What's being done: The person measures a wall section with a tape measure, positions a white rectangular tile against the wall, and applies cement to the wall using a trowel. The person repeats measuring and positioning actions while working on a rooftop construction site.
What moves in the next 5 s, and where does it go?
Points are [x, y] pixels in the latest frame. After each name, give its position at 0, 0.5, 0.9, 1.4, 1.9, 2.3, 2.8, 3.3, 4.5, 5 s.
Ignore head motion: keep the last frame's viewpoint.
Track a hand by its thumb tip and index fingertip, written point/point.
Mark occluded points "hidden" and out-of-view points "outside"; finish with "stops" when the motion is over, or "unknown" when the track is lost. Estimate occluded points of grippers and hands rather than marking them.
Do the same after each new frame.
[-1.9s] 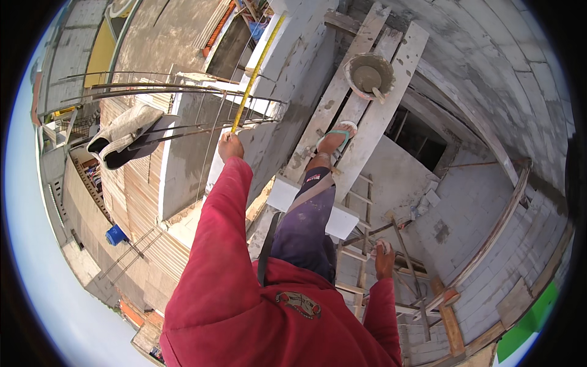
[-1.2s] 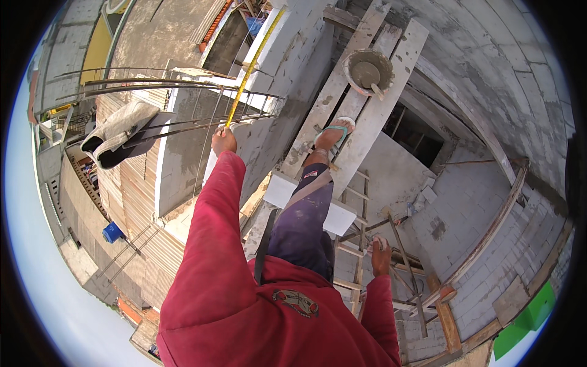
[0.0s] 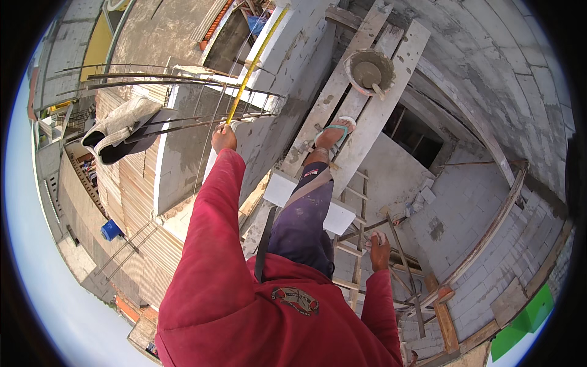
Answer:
yellow tape measure: [248, 75] [248, 76] [243, 77] [239, 74] [235, 72] [235, 71] [234, 71] [235, 70] [236, 69] [263, 85]
left hand: [226, 125]/[226, 125] [226, 125]/[226, 125] [225, 128]/[224, 126] [215, 134]/[215, 132] [214, 132]/[213, 130] [213, 129]/[213, 128] [212, 128]/[212, 128] [212, 128]/[212, 128] [214, 128]/[213, 127] [246, 141]/[248, 140]
right hand: [374, 234]/[374, 232] [374, 234]/[373, 232] [373, 232]/[372, 229] [368, 228]/[368, 225] [370, 228]/[368, 226] [370, 228]/[369, 225] [370, 227]/[368, 225] [371, 227]/[370, 225] [371, 229]/[370, 226] [366, 251]/[366, 246]

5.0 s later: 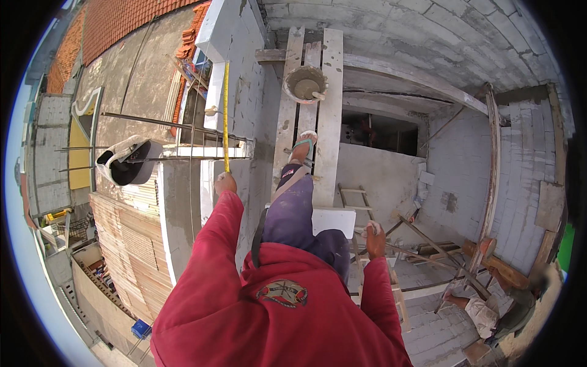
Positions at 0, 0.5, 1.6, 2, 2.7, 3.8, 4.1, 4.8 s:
yellow tape measure: [226, 124] [291, 164] [267, 193] [274, 190] [287, 181] [287, 189] stops
white rectangular block: [323, 221] [323, 221] [323, 221] [312, 221] [308, 198] [312, 193] stops
left hand: [228, 173]/[230, 173] [250, 209]/[252, 210] [260, 218]/[261, 220] [266, 211]/[267, 212] [267, 195]/[267, 197] [263, 188]/[263, 187] stops
right hand: [371, 225]/[370, 223] [370, 286]/[369, 283] [356, 251]/[361, 249] [351, 221]/[356, 222] [346, 186]/[354, 179] [318, 191]/[318, 187] [321, 191]/[322, 189] [325, 188]/[327, 186]

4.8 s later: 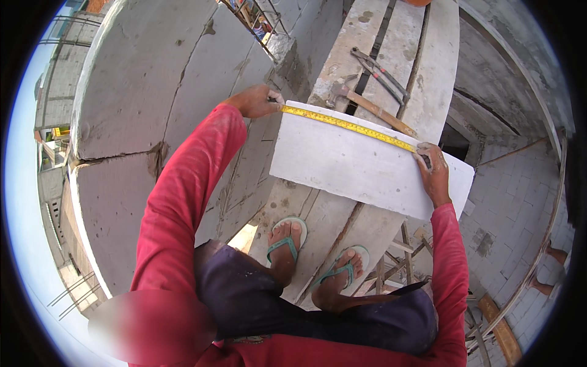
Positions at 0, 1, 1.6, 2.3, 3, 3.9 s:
yellow tape measure: [344, 124] [343, 120] [339, 129] [331, 162] [325, 198] [389, 42]
left hand: [281, 107]/[279, 108] [278, 104]/[278, 103] [277, 116]/[279, 113] [269, 146]/[267, 140] [267, 188]/[264, 181] [402, 58]/[388, 41]
right hand: [417, 156]/[422, 153] [414, 150]/[416, 146] [413, 160]/[414, 154] [400, 193]/[401, 189] [394, 217]/[395, 210] [356, 319]/[360, 316]

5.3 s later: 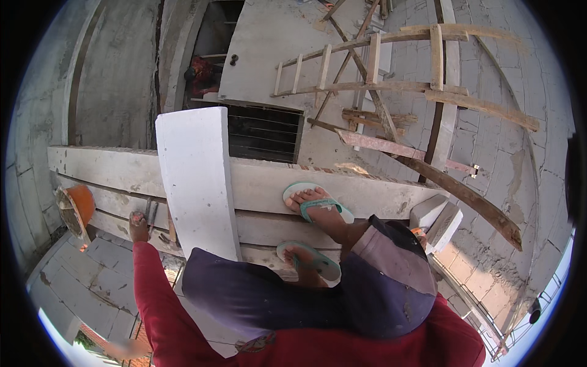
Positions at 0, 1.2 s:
right hand: [407, 231]/[419, 232] [448, 198]/[439, 201]

